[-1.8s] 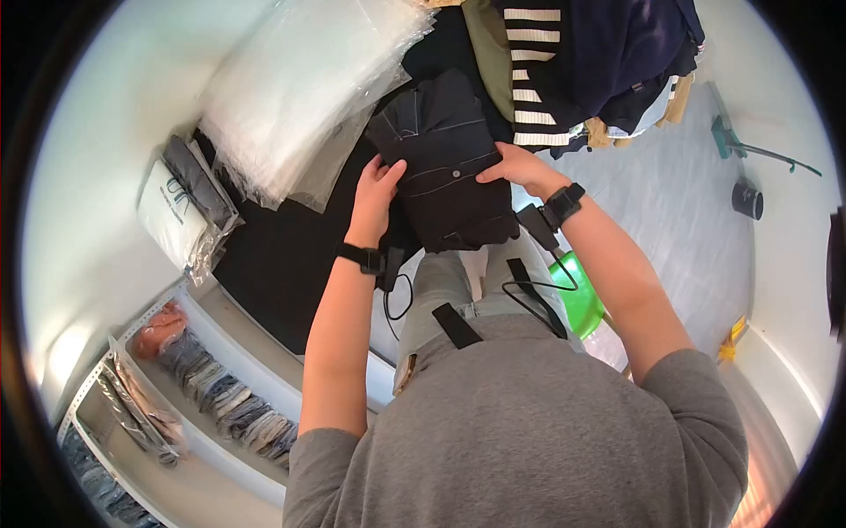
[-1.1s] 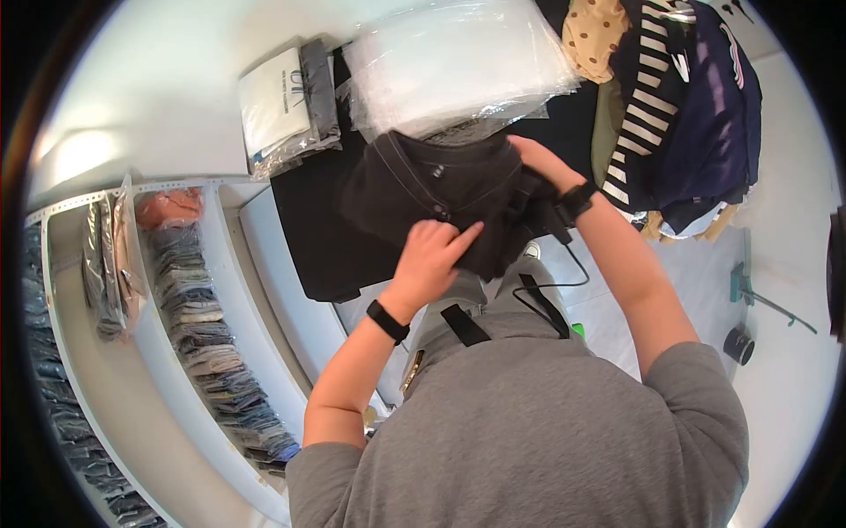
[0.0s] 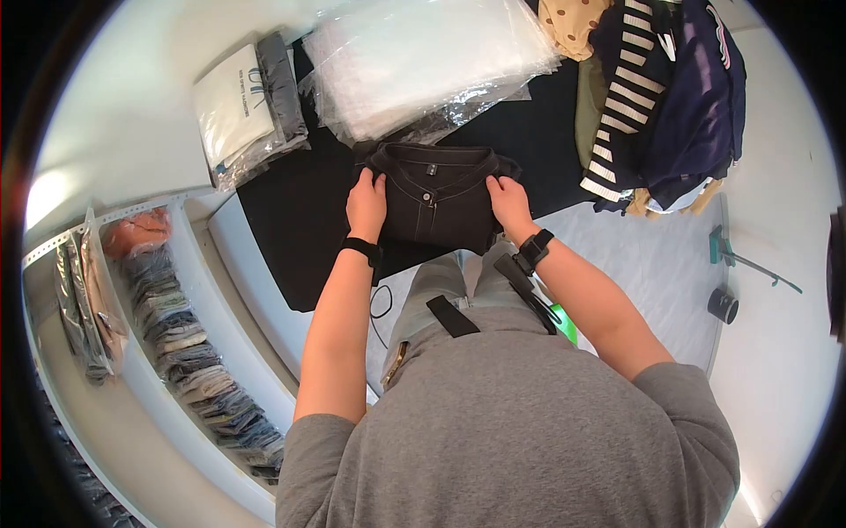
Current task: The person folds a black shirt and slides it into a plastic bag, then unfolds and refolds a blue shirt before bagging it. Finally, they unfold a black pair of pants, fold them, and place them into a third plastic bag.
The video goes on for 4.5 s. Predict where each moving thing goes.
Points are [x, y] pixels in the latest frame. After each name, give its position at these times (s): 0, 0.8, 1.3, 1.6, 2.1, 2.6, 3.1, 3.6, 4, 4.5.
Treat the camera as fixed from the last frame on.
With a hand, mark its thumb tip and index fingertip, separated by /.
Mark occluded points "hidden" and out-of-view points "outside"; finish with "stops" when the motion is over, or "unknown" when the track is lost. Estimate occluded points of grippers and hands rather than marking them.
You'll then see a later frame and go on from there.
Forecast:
black shirt with white stitching: [434, 198] [424, 209] [423, 208] [426, 202] [583, 151] [587, 156] [636, 156] [619, 179] [573, 197] [509, 222]
clear plastic bag: [443, 119] [443, 119] [443, 119] [443, 119] [443, 119] [430, 113] [457, 144] [457, 145] [455, 147] [477, 119]
left hand: [383, 173]/[373, 178] [372, 183]/[369, 190] [370, 173]/[371, 173] [323, 143]/[331, 138] [364, 112]/[363, 93] [376, 112]/[373, 112] [437, 203]/[441, 173] [439, 222]/[447, 198] [435, 206]/[437, 175] [430, 170]/[448, 129]
right hand: [486, 186]/[493, 186] [428, 205]/[433, 179] [440, 207]/[418, 184] [469, 217]/[445, 184] [602, 191]/[598, 168] [609, 192]/[597, 176] [653, 194]/[638, 178] [635, 212]/[623, 197] [597, 228]/[588, 205] [539, 238]/[523, 215]

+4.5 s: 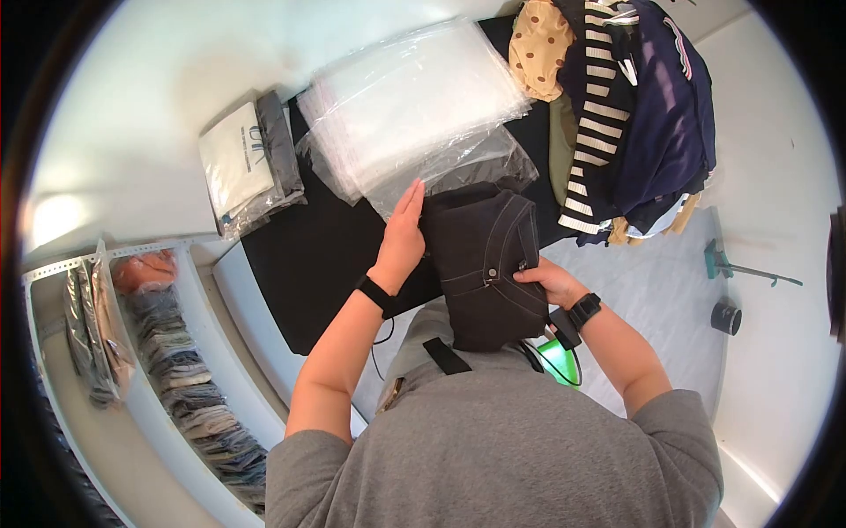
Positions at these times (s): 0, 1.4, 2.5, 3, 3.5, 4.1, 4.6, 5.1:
black shirt with white stitching: [486, 264] [455, 220] [479, 162] [451, 163] [412, 177] [402, 181] [413, 177] [396, 177]
clear plastic bag: [449, 172] [427, 188] [476, 176] [453, 178] [415, 192] [408, 198] [415, 197] [403, 198]
left hand: [411, 221]/[424, 183] [408, 267]/[434, 233] [460, 276]/[450, 285] [456, 301]/[441, 306] [436, 307]/[424, 312] [431, 325]/[416, 330] [422, 311]/[410, 318] [391, 256]/[397, 275]
right hand: [515, 277]/[500, 257] [481, 221]/[468, 217] [481, 167]/[477, 163] [457, 184]/[443, 182] [412, 187]/[397, 186] [397, 188]/[394, 197] [436, 185]/[433, 178] [375, 223]/[373, 228]

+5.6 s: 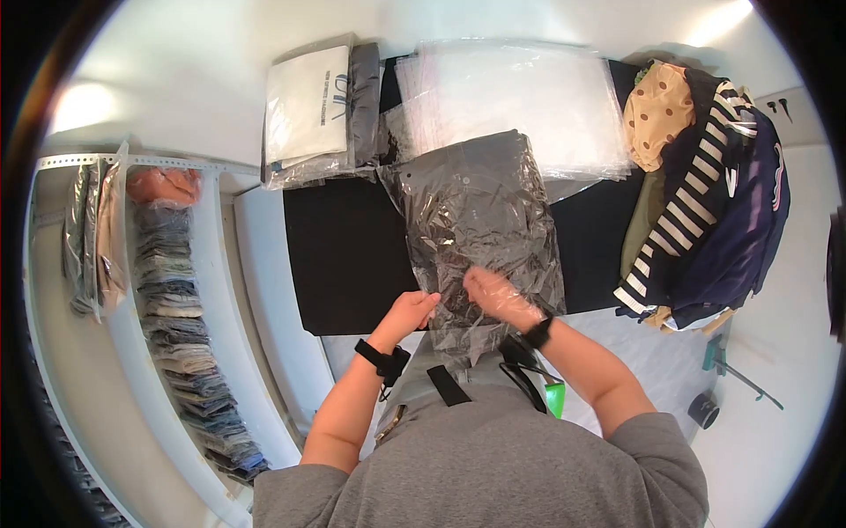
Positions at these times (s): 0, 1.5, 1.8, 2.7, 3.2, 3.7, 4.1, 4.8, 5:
black shirt with white stitching: [473, 195] [465, 217] [461, 232] [455, 240] [452, 234] [453, 233] [449, 230] stops
clear plastic bag: [476, 227] [466, 251] [461, 245] [455, 240] [452, 234] [452, 232] [449, 230] stops
left hand: [438, 295]/[431, 316] [406, 302]/[419, 281] [401, 293]/[410, 297] [386, 282]/[381, 273] [450, 264]/[444, 222] [450, 260]/[443, 217] unknown
right hand: [467, 284]/[467, 283] [541, 277]/[524, 266] [541, 275]/[533, 271] [456, 262]/[448, 236] [461, 246]/[448, 222] [460, 243]/[449, 218] [460, 241]/[448, 217] [464, 240]/[454, 205] [464, 238]/[453, 204]

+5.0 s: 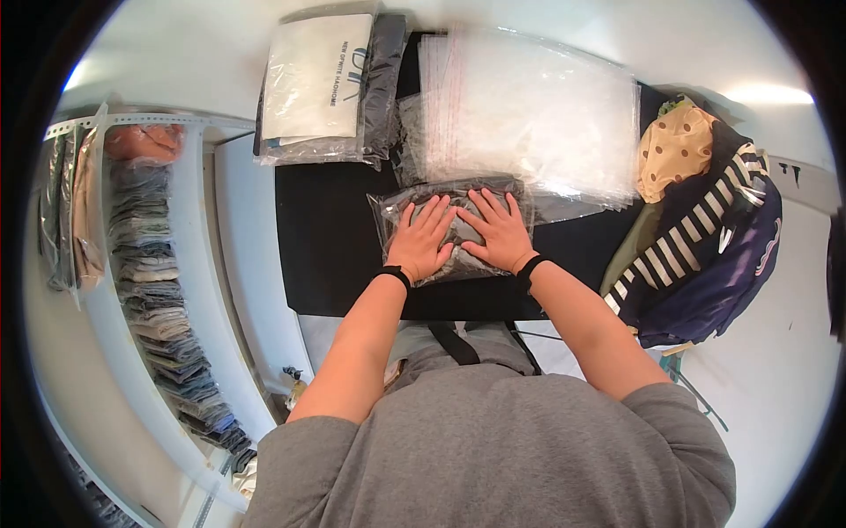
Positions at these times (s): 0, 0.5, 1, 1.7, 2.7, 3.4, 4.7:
black shirt with white stitching: [452, 230] [449, 228] [450, 238] [453, 230] [442, 260] [443, 272] [300, 76]
clear plastic bag: [452, 230] [449, 228] [450, 238] [453, 230] [442, 260] [443, 272] [301, 80]
left hand: [448, 245]/[452, 208] [449, 244]/[453, 207] [426, 255]/[432, 231] [389, 274]/[397, 246] [381, 256]/[375, 259] [382, 273]/[389, 271] [301, 138]/[298, 141]
right hand: [465, 244]/[460, 209] [464, 243]/[460, 209] [477, 256]/[477, 232] [521, 271]/[512, 244] [500, 268]/[502, 268] [504, 289]/[508, 270] [594, 271]/[567, 275]

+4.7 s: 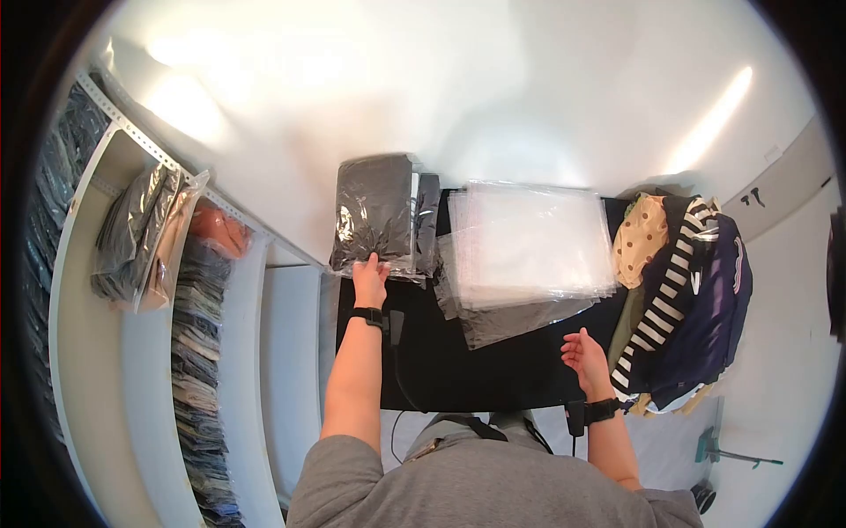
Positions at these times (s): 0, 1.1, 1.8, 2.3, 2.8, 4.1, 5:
clear plastic bag: [516, 317] [536, 306] hidden hidden hidden hidden hidden
navy shirt with striped trim: [711, 310] [711, 310] [711, 310] [702, 311] [737, 312] [637, 396] [425, 459]
left hand: [374, 253]/[370, 256] [426, 331]/[429, 329] [424, 329]/[427, 330] [436, 350]/[438, 347] [648, 336]/[646, 328] [625, 438]/[635, 397] [228, 368]/[232, 344]
right hand: [585, 329]/[567, 340] [576, 303]/[574, 304] [643, 309]/[653, 304] [737, 309]/[747, 306] [745, 326]/[744, 323] [693, 350]/[697, 340] [535, 509]/[536, 484]

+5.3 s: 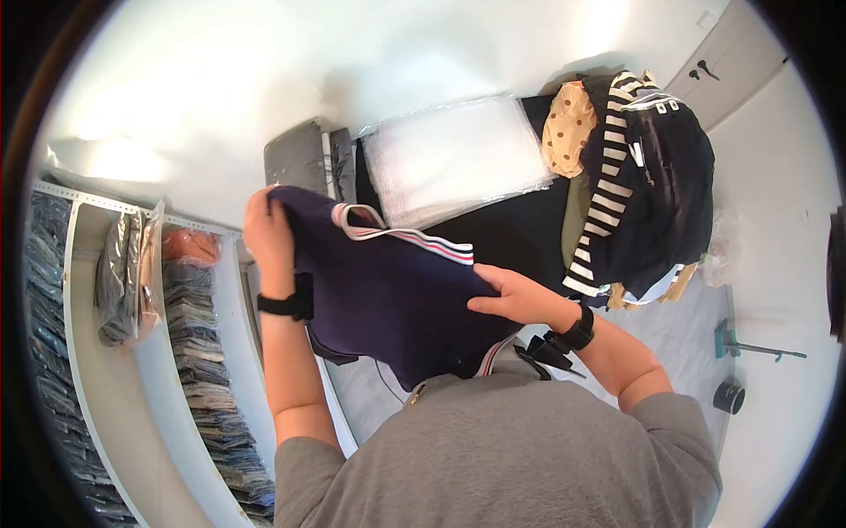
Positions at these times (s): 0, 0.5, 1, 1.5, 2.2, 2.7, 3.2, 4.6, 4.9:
navy shirt with striped trim: [390, 297] [457, 247] [445, 252] [439, 258] [433, 256] [437, 253] [442, 260] [420, 259] [423, 249]
left hand: [273, 200]/[271, 188] [433, 154]/[431, 138] [377, 307]/[360, 307] [392, 343]/[388, 357] [357, 278]/[346, 259] [361, 289]/[360, 284] [421, 347]/[406, 338] [360, 325]/[364, 321] [373, 296]/[376, 291]
right hand: [468, 309]/[456, 281] [552, 243]/[559, 231] [545, 256]/[551, 236] [513, 212]/[512, 205] [439, 167]/[437, 167] [555, 218]/[555, 213] [539, 261]/[541, 258] [503, 230]/[509, 232] [490, 216]/[485, 218]

